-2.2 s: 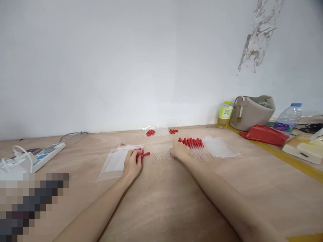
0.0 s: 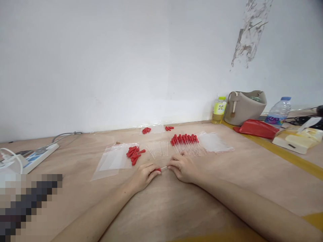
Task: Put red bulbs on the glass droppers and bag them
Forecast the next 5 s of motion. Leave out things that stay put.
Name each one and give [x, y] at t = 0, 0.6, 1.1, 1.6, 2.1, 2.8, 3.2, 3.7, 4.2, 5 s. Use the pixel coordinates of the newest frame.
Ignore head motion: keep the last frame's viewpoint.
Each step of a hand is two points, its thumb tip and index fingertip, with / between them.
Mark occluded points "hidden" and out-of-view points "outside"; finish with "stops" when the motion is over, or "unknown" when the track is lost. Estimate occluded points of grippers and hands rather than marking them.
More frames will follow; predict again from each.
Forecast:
red rubber bulb: [158, 170] [155, 173] [171, 142] stops
clear glass dropper: [168, 167] [167, 170] [177, 158] hidden hidden [171, 150] stops
red rubber bulb: hidden hidden hidden hidden hidden [142, 151] [152, 160] [158, 165] [157, 164] [159, 170]
clear glass dropper: hidden hidden hidden hidden hidden [178, 142] [176, 157] [169, 163] [167, 166] [169, 167]
left hand: [160, 171]/[162, 173] [160, 174]/[159, 175] [142, 157]/[142, 153] [138, 154]/[140, 151] [140, 154]/[141, 153] [139, 154]/[143, 150] [152, 161]/[152, 159] [161, 168]/[155, 168] [160, 166]/[161, 165] [163, 171]/[163, 177]
right hand: [171, 166]/[167, 168] [166, 170]/[170, 175] [174, 155]/[176, 160] [170, 145]/[173, 147] [168, 147]/[170, 147] [179, 142]/[177, 143] [176, 159]/[172, 157] [173, 166]/[169, 165] [171, 169]/[167, 168] [174, 166]/[170, 169]

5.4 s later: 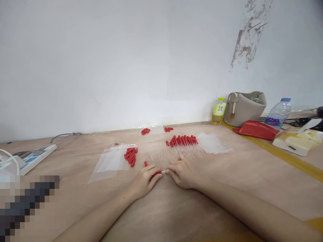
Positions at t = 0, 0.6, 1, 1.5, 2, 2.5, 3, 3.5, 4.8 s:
red rubber bulb: [158, 173] [170, 142] [169, 142] hidden hidden hidden hidden hidden hidden
clear glass dropper: [168, 171] [175, 153] hidden hidden hidden hidden hidden hidden hidden
red rubber bulb: [146, 164] [146, 165] [145, 165] [143, 165] [143, 166] [155, 167] [156, 167] [159, 173] [170, 143]
clear glass dropper: hidden hidden hidden hidden hidden [174, 158] [167, 168] [168, 169] [178, 146]
left hand: [161, 174]/[163, 176] [150, 164]/[151, 163] [150, 167]/[150, 166] [143, 166]/[149, 162] [147, 163]/[149, 165] [156, 166]/[158, 168] [158, 169]/[160, 169] [160, 173]/[162, 175] [154, 170]/[158, 166]
right hand: [168, 170]/[169, 174] [174, 147]/[177, 153] [169, 146]/[173, 147] [167, 148]/[168, 147] unknown

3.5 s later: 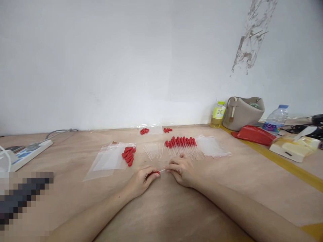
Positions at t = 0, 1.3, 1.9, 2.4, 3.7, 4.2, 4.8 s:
red rubber bulb: [156, 173] [169, 144] hidden hidden hidden hidden hidden
clear glass dropper: [167, 170] [177, 147] hidden hidden hidden hidden hidden
red rubber bulb: hidden hidden hidden hidden [154, 167] [152, 166] [155, 174]
clear glass dropper: hidden hidden hidden hidden [166, 165] [164, 170] [165, 172]
left hand: [158, 174]/[160, 176] [152, 170]/[156, 167] [152, 171]/[157, 167] [140, 158]/[140, 159] [153, 168]/[158, 167] [155, 167]/[156, 169] [158, 174]/[158, 177]
right hand: [170, 169]/[165, 171] [175, 146]/[178, 149] [164, 147]/[166, 147] [167, 148]/[168, 147] [171, 167]/[168, 167] [167, 172]/[168, 174] [168, 171]/[166, 175]

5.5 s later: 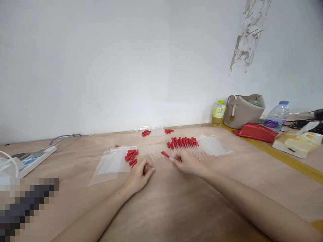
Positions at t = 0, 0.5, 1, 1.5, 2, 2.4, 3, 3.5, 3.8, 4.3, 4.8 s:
red rubber bulb: [165, 155] [167, 145] [164, 146] [164, 146] hidden hidden hidden hidden hidden hidden hidden
clear glass dropper: [174, 160] [170, 157] [167, 155] [167, 155] hidden hidden hidden hidden hidden hidden hidden
red rubber bulb: hidden hidden hidden hidden hidden [136, 152] [143, 150] [155, 171] [155, 166] [156, 164] [156, 168]
clear glass dropper: hidden hidden hidden hidden hidden [168, 148] [184, 159] [171, 166] [166, 165] [167, 164] [167, 168]
left hand: [154, 170]/[151, 169] [156, 174]/[147, 181] [156, 174]/[148, 181] [156, 174]/[148, 181] [146, 161]/[145, 164] [137, 153]/[136, 152] [141, 152]/[142, 152] [157, 170]/[157, 171] [156, 167]/[156, 168] [156, 166]/[159, 165] [159, 169]/[160, 172]
right hand: [174, 160]/[175, 165] [167, 148]/[171, 149] [173, 145]/[176, 146] [171, 147]/[174, 147] [165, 151]/[165, 150] [171, 152]/[173, 153] [184, 161]/[185, 163] [176, 169]/[172, 169] [170, 166]/[168, 168] [171, 166]/[168, 168] [169, 169]/[166, 171]

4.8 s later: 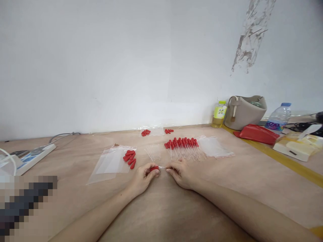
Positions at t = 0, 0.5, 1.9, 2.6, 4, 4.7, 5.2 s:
red rubber bulb: [155, 168] [157, 173] [165, 146] [164, 145] hidden hidden hidden
clear glass dropper: [166, 168] [168, 171] hidden [164, 155] hidden hidden hidden
red rubber bulb: hidden hidden hidden hidden [131, 162] [157, 167] [156, 168]
clear glass dropper: hidden hidden hidden hidden [157, 154] [169, 165] [168, 168]
left hand: [158, 170]/[159, 172] [161, 174]/[161, 176] [152, 170]/[150, 174] [152, 171]/[151, 174] [135, 164]/[129, 169] [158, 170]/[162, 168] [159, 170]/[160, 171]
right hand: [169, 170]/[166, 172] [171, 170]/[169, 174] [165, 150]/[168, 150] [160, 153]/[166, 151] [160, 149]/[162, 150] [175, 166]/[173, 168] [173, 170]/[171, 172]

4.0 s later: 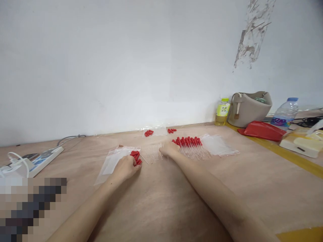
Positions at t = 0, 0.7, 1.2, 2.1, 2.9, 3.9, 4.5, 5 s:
red rubber bulb: [135, 162] [162, 167] [161, 168] [165, 175] [173, 146] hidden hidden hidden
clear glass dropper: [161, 153] [173, 164] [172, 168] [175, 173] [179, 155] hidden hidden hidden
red rubber bulb: hidden [138, 163] [138, 163] [138, 163] [138, 163] hidden [142, 159] [158, 166]
left hand: [140, 165]/[134, 169] [162, 169]/[166, 167] [164, 170]/[165, 171] [169, 177]/[169, 180] [158, 172]/[158, 172] [147, 161]/[146, 161] [143, 159]/[143, 160] [158, 168]/[161, 164]
right hand: [164, 149]/[165, 149] [179, 166]/[178, 167] [178, 169]/[175, 171] [176, 172]/[179, 177] [178, 152]/[181, 159] [164, 151]/[167, 153] [166, 150]/[167, 150] [180, 167]/[174, 167]

